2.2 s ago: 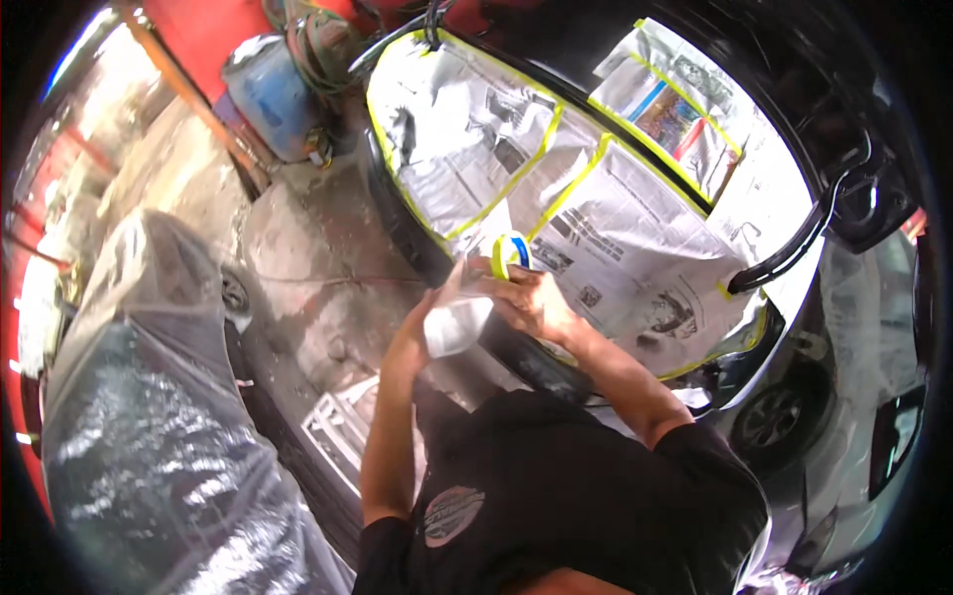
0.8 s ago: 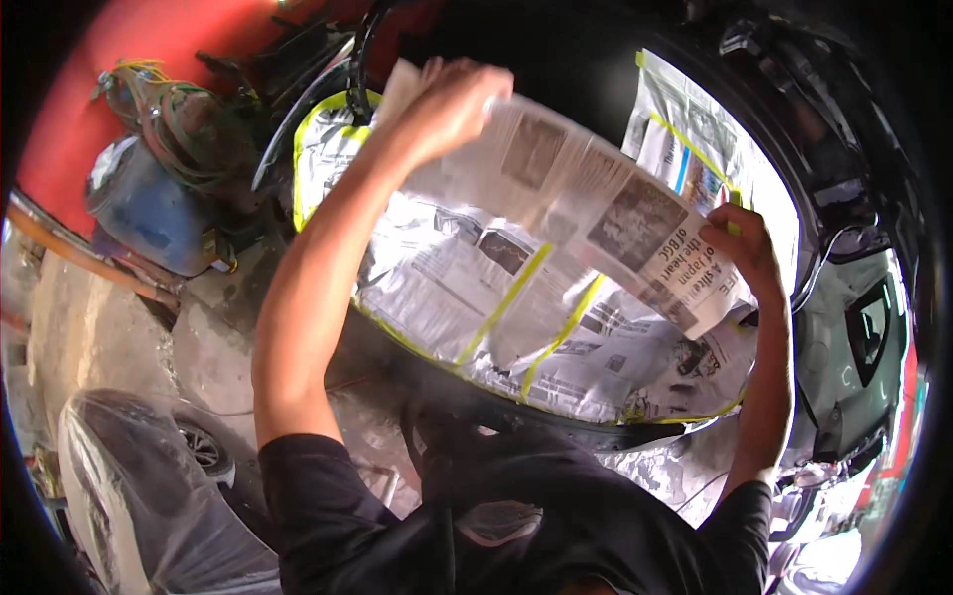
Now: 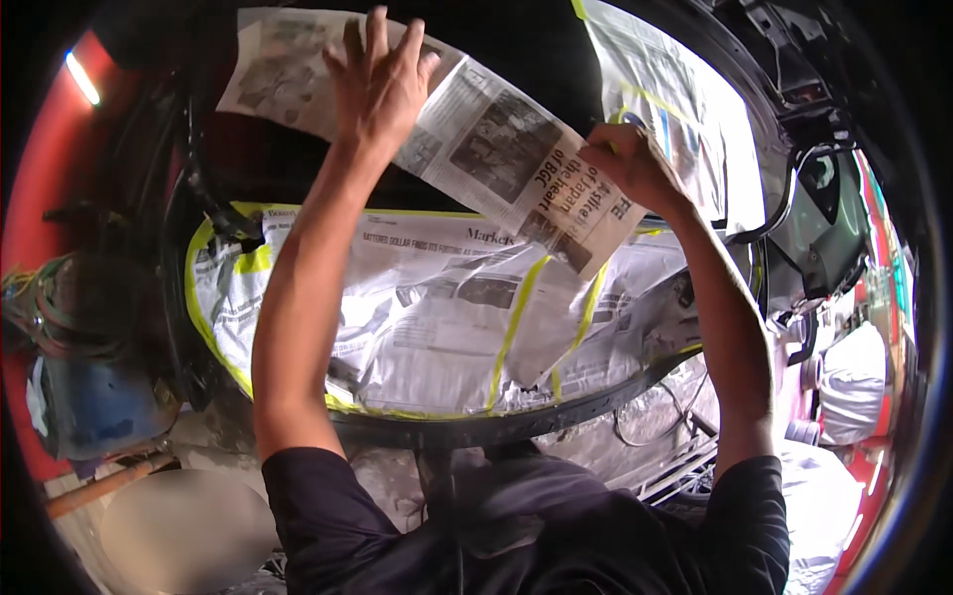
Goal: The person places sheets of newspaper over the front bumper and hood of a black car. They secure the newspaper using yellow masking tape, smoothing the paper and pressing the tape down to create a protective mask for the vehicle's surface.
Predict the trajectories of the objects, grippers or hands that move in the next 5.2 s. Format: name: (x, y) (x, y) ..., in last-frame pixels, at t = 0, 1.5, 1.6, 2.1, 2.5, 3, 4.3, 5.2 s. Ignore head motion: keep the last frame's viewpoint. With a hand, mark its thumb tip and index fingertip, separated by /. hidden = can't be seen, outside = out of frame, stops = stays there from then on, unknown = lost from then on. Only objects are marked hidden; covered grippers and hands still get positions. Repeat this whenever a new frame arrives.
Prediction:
folded newspaper sheet with LIFE headline: (435, 116) (405, 150) (409, 153) (402, 141) (391, 126) (387, 134) (386, 137) (411, 131)
yellow masking tape roll with blue core: (628, 134) (492, 98) (490, 99) (448, 64) (382, 42) (386, 41) (378, 39) (581, 124)
left hand: (422, 47)/(414, 16) (452, 96)/(455, 83) (449, 93)/(448, 88) (374, 54)/(373, 55) (290, 38)/(286, 34) (254, 33)/(248, 30) (258, 36)/(256, 30) (451, 109)/(419, 74)
right hand: (589, 155)/(593, 150) (483, 155)/(455, 136) (475, 159)/(452, 137) (442, 139)/(414, 106) (410, 71)/(368, 40) (396, 44)/(374, 23) (385, 44)/(365, 23) (562, 99)/(540, 94)

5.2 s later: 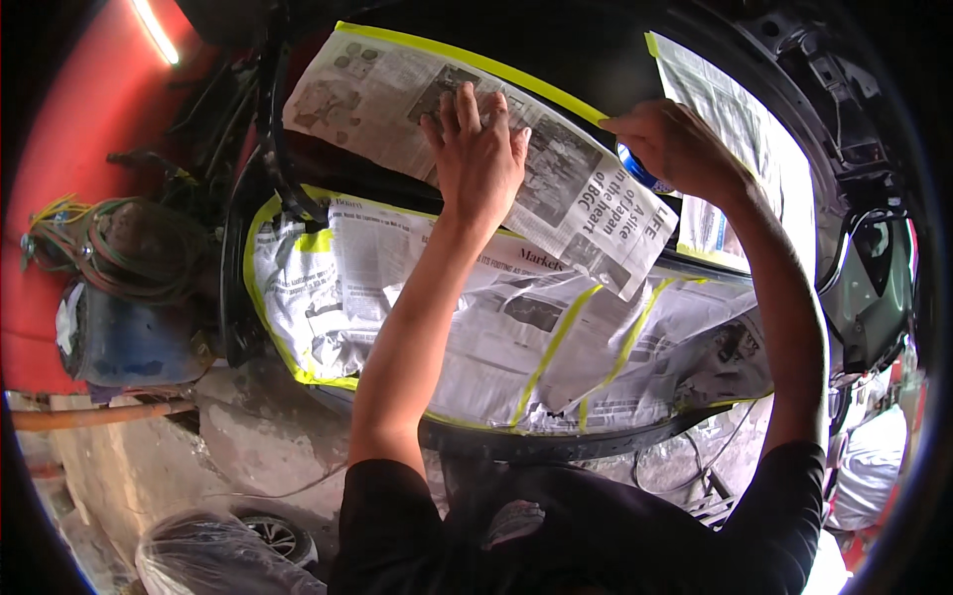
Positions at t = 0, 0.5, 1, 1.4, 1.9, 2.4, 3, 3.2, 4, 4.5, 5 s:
folded newspaper sheet with LIFE headline: (484, 146) (479, 143) (471, 142) (479, 145) (480, 142) (480, 143) (467, 130) (468, 135) (476, 135) (453, 172) (118, 295)
yellow masking tape roll with blue core: (643, 164) (645, 176) (713, 249) (705, 243) (706, 244) (745, 230) (724, 368) (691, 391) (642, 354) (579, 110) hidden
left hand: (523, 131)/(496, 94) (522, 128)/(500, 80) (503, 116)/(490, 74) (535, 140)/(545, 108) (629, 221)/(656, 198) (640, 236)/(664, 215) (372, 51)/(362, 42) (338, 33)/(325, 34) (359, 45)/(350, 34) (346, 240)/(350, 245) unknown
right hand: (628, 136)/(608, 129) (627, 146)/(609, 145) (715, 239)/(696, 220) (695, 236)/(681, 220) (702, 241)/(688, 236) (742, 241)/(737, 234) (735, 362)/(726, 343) (706, 386)/(700, 366) (652, 366)/(646, 342) (522, 269)/(466, 159) (192, 517)/(38, 416)

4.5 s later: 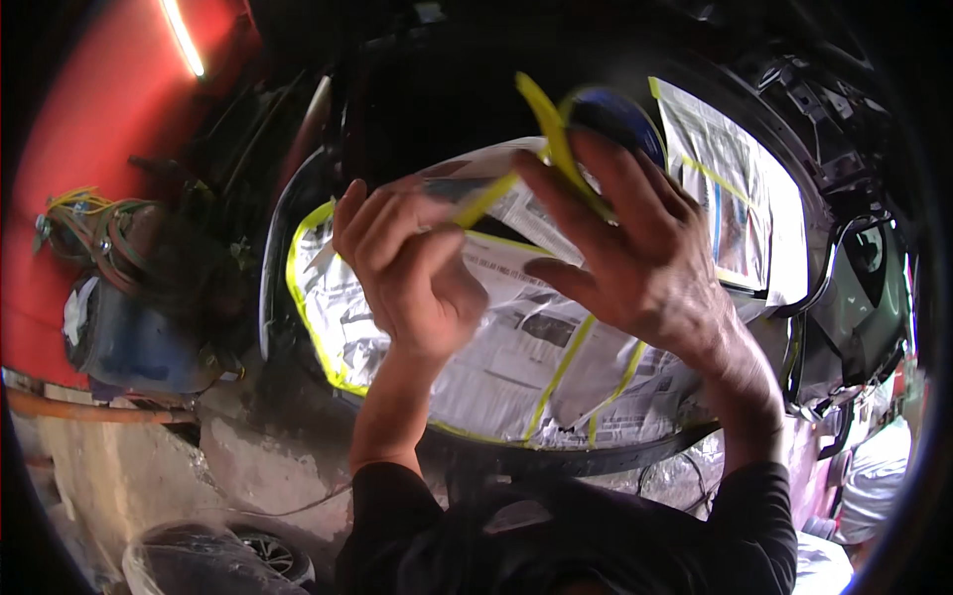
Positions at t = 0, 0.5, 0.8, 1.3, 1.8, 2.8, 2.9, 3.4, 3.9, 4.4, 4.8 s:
folded newspaper sheet with LIFE headline: (499, 193) (229, 236) (499, 247) (602, 270) (589, 141) (584, 160) (574, 166) (550, 149) (540, 167) (548, 212) (558, 216)
yellow masking tape roll with blue core: (610, 146) (333, 102) (727, 175) (748, 216) (695, 257) (694, 257) (699, 263) (703, 287) (678, 327) (638, 414) (636, 429)
right hand: (565, 263)/(540, 174) (410, 341)/(320, 205) (666, 172)/(626, 131) (750, 168)/(734, 156) (716, 227)/(712, 223) (708, 222)/(700, 218) (713, 225)/(705, 224) (692, 256)/(693, 271) (673, 306)/(674, 321) (639, 393)/(635, 398) (638, 406)/(637, 410)

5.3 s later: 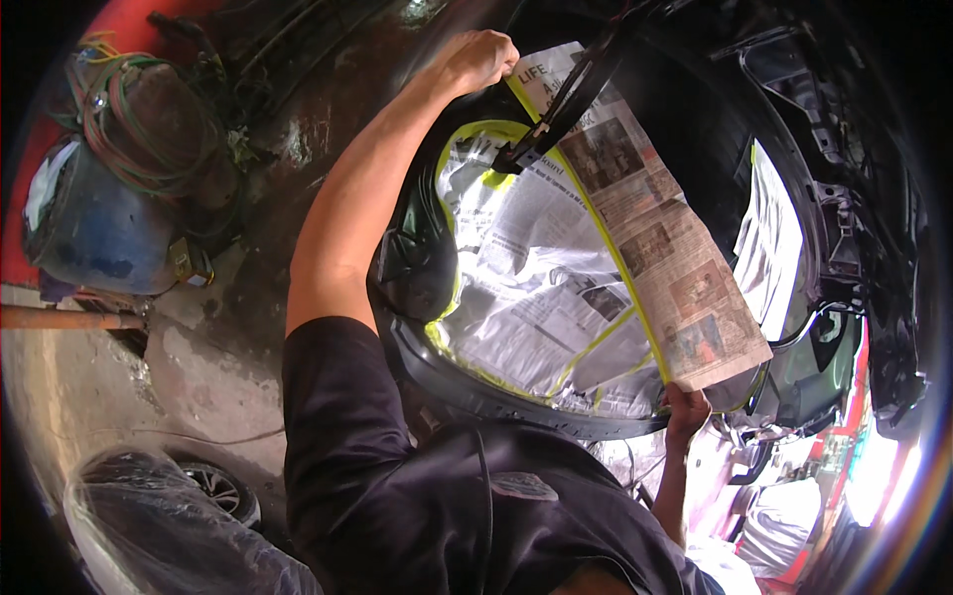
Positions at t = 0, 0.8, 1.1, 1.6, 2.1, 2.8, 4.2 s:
folded newspaper sheet with LIFE headline: (646, 219) (678, 194) (684, 202) (674, 189) (679, 172) (662, 171) (644, 168)
yellow masking tape roll with blue core: (670, 402) (711, 410) (702, 395) (700, 362) (740, 355) (704, 319) (719, 294)
left hand: (503, 67)/(502, 66) (506, 61)/(503, 66) (512, 58)/(511, 63) (504, 78)/(498, 78) (497, 67)/(490, 72) (540, 175)/(560, 150) (590, 197)/(594, 166)
right hand: (671, 387)/(671, 385) (718, 389)/(717, 389) (708, 376)/(704, 378) (706, 342)/(700, 355) (741, 338)/(737, 342) (703, 299)/(702, 311) (710, 275)/(712, 287)

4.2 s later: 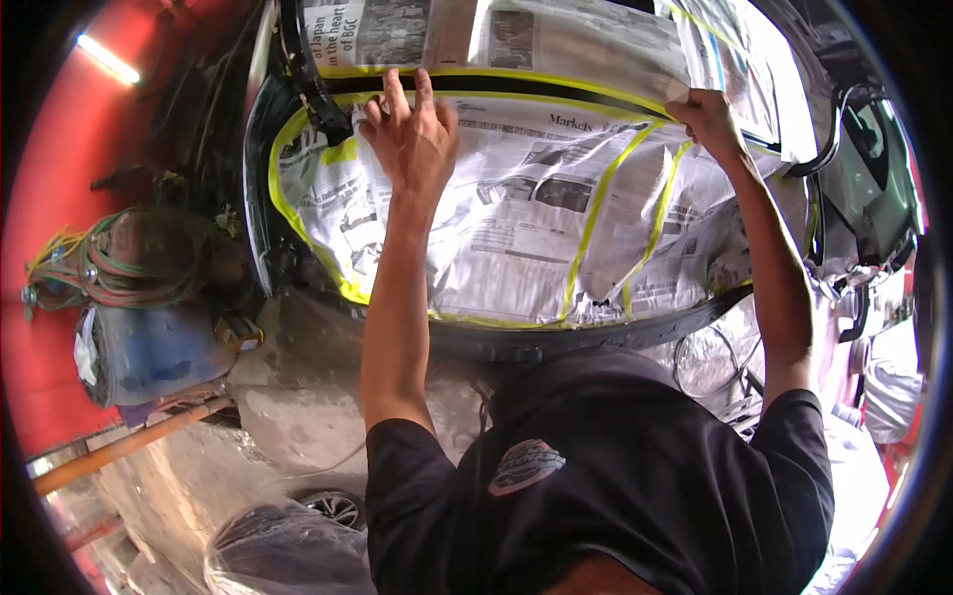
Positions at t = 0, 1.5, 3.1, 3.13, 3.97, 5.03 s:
yellow masking tape roll with blue core: (691, 122) (689, 110) (695, 93) stops
left hand: (434, 105)/(420, 74) outside outside outside (570, 117)/(575, 79) (643, 135)/(646, 96)
right hand: (665, 103)/(679, 117) (675, 102)/(683, 114) (655, 93)/(662, 91) (654, 93)/(665, 92) (661, 90)/(669, 92) (655, 89)/(660, 84)

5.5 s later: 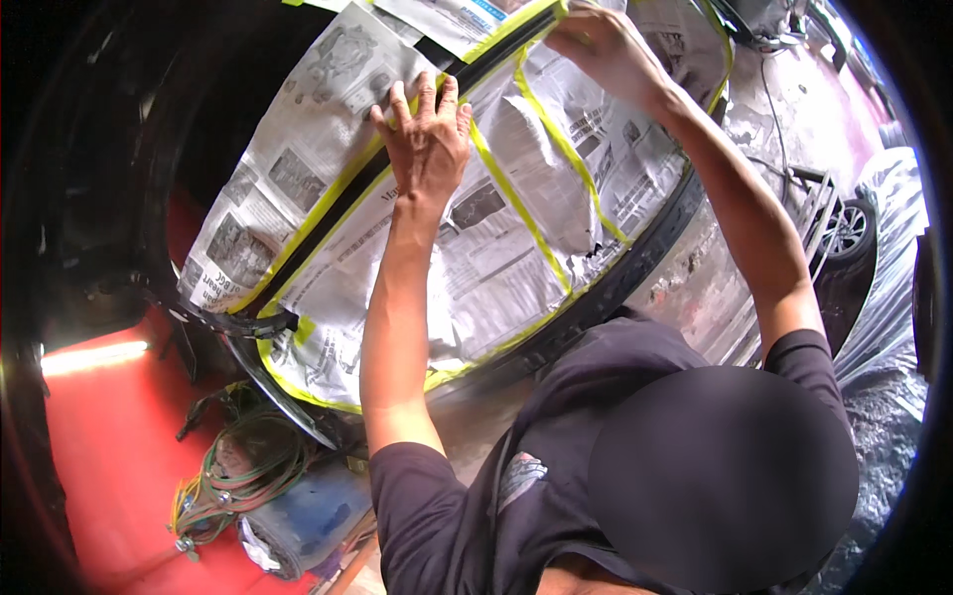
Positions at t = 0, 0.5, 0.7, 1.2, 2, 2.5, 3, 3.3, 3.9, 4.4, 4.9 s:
yellow masking tape roll with blue core: (572, 15) (622, 166) (599, 158) (566, 136) (417, 64) (489, 101) (466, 89) (467, 77) (463, 82) (462, 77) (463, 71)
left hand: (470, 104)/(453, 79) (448, 87)/(442, 88) (444, 91)/(441, 91) (296, 251)/(288, 237) (353, 114)/(340, 94) (458, 89)/(453, 88) (356, 17)/(352, 20) (352, 4)/(349, 5) stops
right hand: (557, 48)/(559, 38) (603, 177)/(604, 175) (584, 175)/(583, 172) (557, 158)/(546, 148) (423, 88)/(391, 44) (504, 132)/(472, 69) (467, 115)/(459, 69) (474, 93)/(461, 63) (461, 94)/(449, 72) (457, 96)/(445, 74) (455, 89)/(457, 83)

